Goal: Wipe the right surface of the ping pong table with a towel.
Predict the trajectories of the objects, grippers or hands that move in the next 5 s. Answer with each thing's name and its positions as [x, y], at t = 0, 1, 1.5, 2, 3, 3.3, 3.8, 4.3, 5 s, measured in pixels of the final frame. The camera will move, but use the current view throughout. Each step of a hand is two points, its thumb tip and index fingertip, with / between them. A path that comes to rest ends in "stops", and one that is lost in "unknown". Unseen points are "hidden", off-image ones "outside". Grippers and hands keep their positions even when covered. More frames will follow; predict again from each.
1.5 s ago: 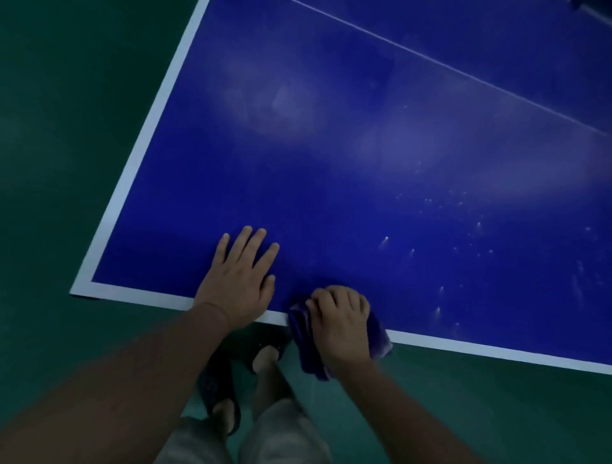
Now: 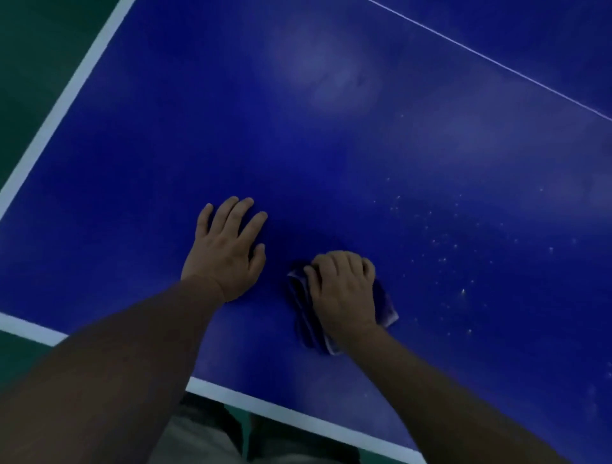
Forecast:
folded purple towel: [340, 306] [404, 131] [418, 72] [417, 70] [458, 84] [413, 195] [374, 282] [400, 322] [421, 361]
left hand: [261, 244]/[257, 215] [351, 109]/[344, 80] [350, 108]/[344, 81] [351, 110]/[345, 82] [351, 111]/[344, 85] [349, 112]/[344, 84] [351, 115]/[350, 99] [325, 269]/[330, 241] [317, 318]/[319, 275]
right hand: [313, 268]/[320, 271] [403, 84]/[405, 98] [423, 24]/[425, 40] [418, 20]/[423, 34] [472, 36]/[474, 54] [397, 160]/[400, 165] [362, 243]/[364, 246] [385, 281]/[385, 284] [417, 314]/[417, 318]

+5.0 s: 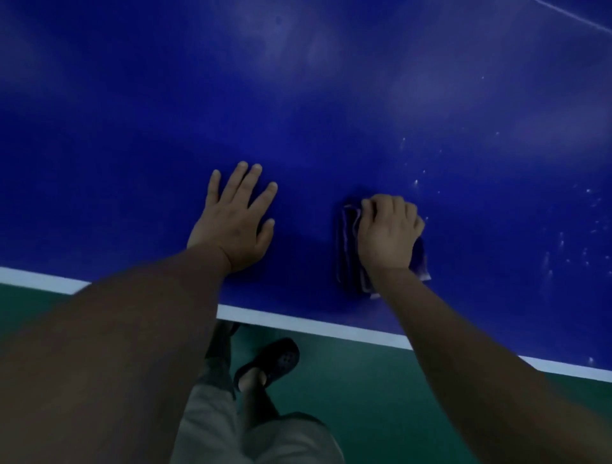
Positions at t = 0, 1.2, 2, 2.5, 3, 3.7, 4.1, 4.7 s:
folded purple towel: [382, 249] [411, 213] [421, 163] [433, 95] [434, 16] [459, 16] [446, 23] outside
left hand: [271, 219]/[269, 182] [272, 217]/[271, 187] [339, 102]/[330, 80] [378, 25]/[368, 3] [380, 25]/[370, 5] [380, 25]/[370, 3] stops
right hand: [371, 203]/[374, 211] [403, 169]/[406, 178] [402, 121]/[405, 131] [421, 49]/[423, 62] outside outside outside outside

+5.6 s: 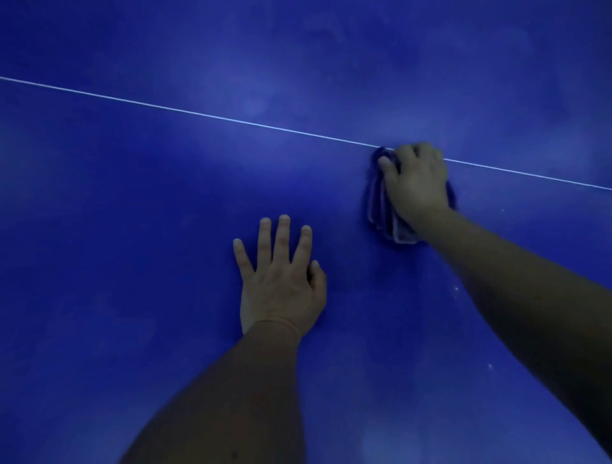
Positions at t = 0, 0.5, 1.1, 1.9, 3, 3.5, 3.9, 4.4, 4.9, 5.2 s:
folded purple towel: [410, 197] [467, 193] [475, 194] [476, 420] outside outside outside outside outside outside
left hand: [313, 260]/[302, 221] [315, 262]/[305, 228] [377, 321]/[354, 279] [380, 326]/[357, 281] outside outside outside outside outside outside
right hand: [391, 157]/[403, 158] [461, 161]/[466, 155] [454, 171]/[458, 157] [426, 423]/[407, 382] outside outside outside outside outside outside/[549, 436]

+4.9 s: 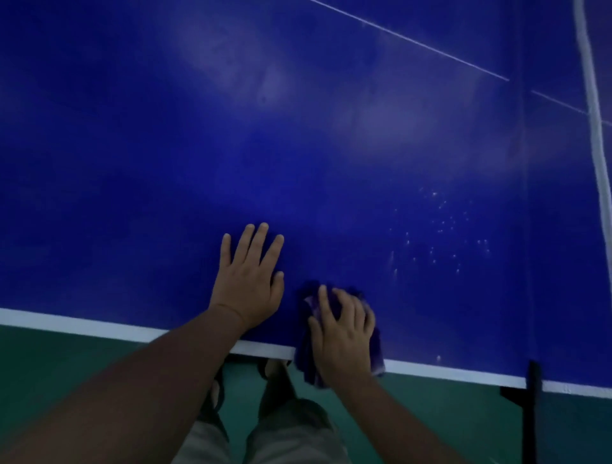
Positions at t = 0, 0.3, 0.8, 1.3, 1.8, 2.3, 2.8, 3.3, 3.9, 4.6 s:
folded purple towel: [338, 336] [383, 229] [377, 218] [377, 161] [380, 118] [387, 59] [380, 51] [363, 55] [403, 104] [437, 77]
left hand: [278, 272]/[274, 237] [309, 225]/[302, 192] [321, 199]/[311, 172] [319, 187]/[309, 166] [333, 91]/[327, 69] [338, 79]/[331, 62] [338, 75]/[330, 61] [338, 72]/[325, 51] [341, 83]/[335, 67] [345, 91]/[340, 79]
right hand: [315, 316]/[327, 290] [366, 208]/[375, 190] [357, 196]/[362, 177] [371, 136]/[383, 125] [380, 91]/[393, 86] [382, 30]/[392, 24] [364, 22]/[370, 13] [340, 34]/[337, 21] [388, 81]/[389, 71] [430, 51]/[436, 44]

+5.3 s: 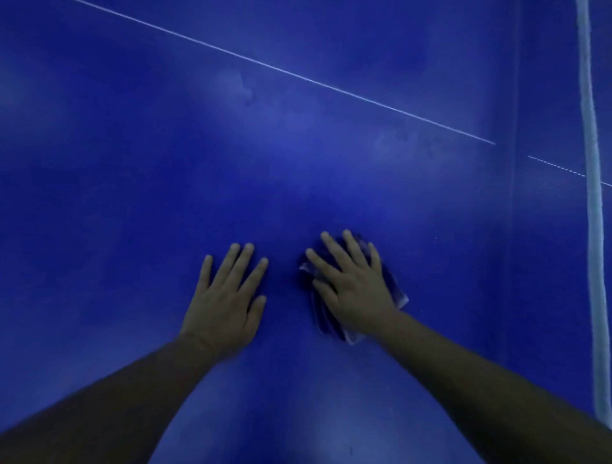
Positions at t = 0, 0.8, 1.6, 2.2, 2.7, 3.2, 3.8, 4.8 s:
folded purple towel: [352, 289] [336, 329] outside outside [366, 448] [397, 338] [410, 257] [424, 151]
left hand: [261, 295]/[259, 260] [261, 309]/[262, 272] [239, 444]/[243, 390] outside/[261, 417] outside/[266, 411] [314, 330]/[314, 294] [345, 256]/[341, 227] [383, 190]/[368, 162]
right hand: [315, 279]/[310, 252] [296, 311]/[302, 279] outside/[273, 457] [319, 461]/[332, 421] [341, 414]/[352, 379] [386, 309]/[400, 288] [399, 232]/[407, 213] [407, 124]/[410, 108]

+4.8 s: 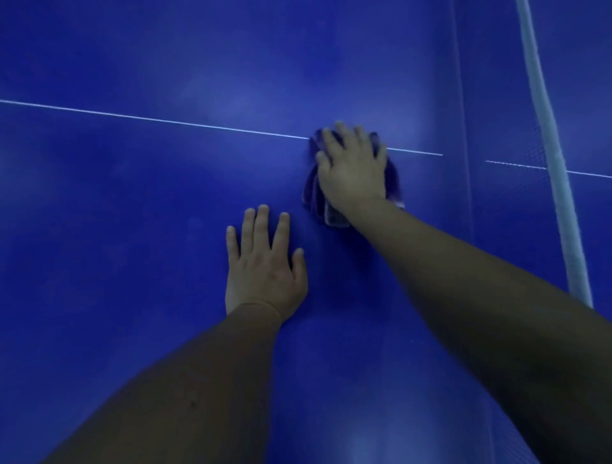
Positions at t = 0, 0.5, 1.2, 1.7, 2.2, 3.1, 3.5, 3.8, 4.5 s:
folded purple towel: [352, 181] [355, 214] [416, 186] [434, 188] [418, 240] [418, 391] outside outside outside
left hand: [297, 249]/[278, 212] [300, 251]/[279, 215] [308, 250]/[290, 215] [306, 252]/[291, 215] [307, 254]/[292, 217] [323, 414]/[323, 362] outside outside outside
right hand: [320, 155]/[324, 133] [324, 195]/[324, 171] [402, 156]/[411, 141] [417, 162]/[427, 145] [392, 214]/[397, 189] [384, 362]/[393, 323] [413, 440]/[423, 394] outside outside

